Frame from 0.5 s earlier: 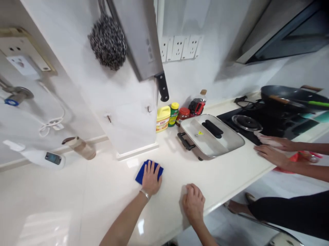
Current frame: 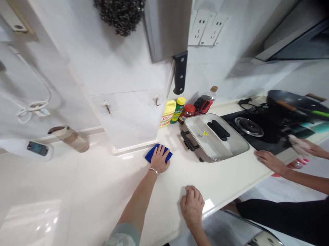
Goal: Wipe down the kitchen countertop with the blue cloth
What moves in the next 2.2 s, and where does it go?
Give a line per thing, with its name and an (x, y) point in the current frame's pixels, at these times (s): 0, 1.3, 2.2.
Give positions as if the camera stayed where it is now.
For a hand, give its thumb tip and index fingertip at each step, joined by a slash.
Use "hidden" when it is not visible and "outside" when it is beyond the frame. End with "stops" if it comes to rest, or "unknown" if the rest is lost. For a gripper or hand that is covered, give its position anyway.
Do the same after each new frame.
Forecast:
blue cloth: (159, 155) outside (166, 210)
left hand: (170, 162)/(169, 151) outside (185, 226)/(181, 202)

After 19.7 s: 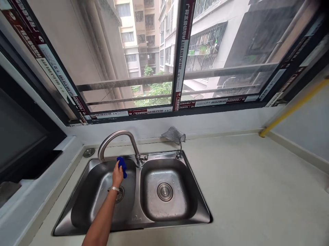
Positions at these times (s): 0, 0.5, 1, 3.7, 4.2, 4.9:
blue cloth: (122, 167) (134, 171) (196, 180) hidden hidden hidden
left hand: (120, 166)/(118, 160) (136, 169)/(137, 166) (194, 177)/(197, 168) unknown

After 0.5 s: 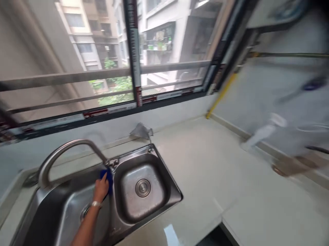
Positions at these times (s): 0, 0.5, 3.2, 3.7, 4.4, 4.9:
blue cloth: (107, 181) (168, 171) outside outside outside (301, 237)
left hand: (108, 180)/(110, 174) (166, 170)/(167, 160) unknown

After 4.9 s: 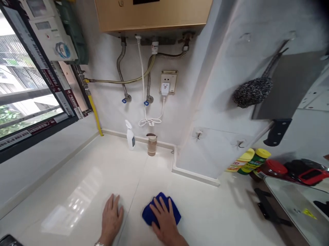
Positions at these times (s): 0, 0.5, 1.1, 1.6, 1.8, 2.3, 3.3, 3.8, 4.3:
blue cloth: (161, 210) (156, 183) (164, 161) (154, 196) (155, 210) (155, 212) (143, 227) (147, 222) (147, 230)
left hand: (121, 207)/(119, 198) (108, 201)/(105, 192) (108, 202)/(105, 193) (108, 201)/(105, 192) (111, 203)/(111, 194) (144, 215)/(145, 209) (125, 219)/(132, 220) (134, 224)/(140, 221) (131, 237)/(131, 232)
right hand: (154, 224)/(149, 206) (155, 195)/(149, 184) (160, 164)/(160, 157) (148, 206)/(146, 191) (156, 210)/(157, 198) (161, 211)/(163, 201) outside (173, 239)/(170, 232) (149, 200)/(149, 190)

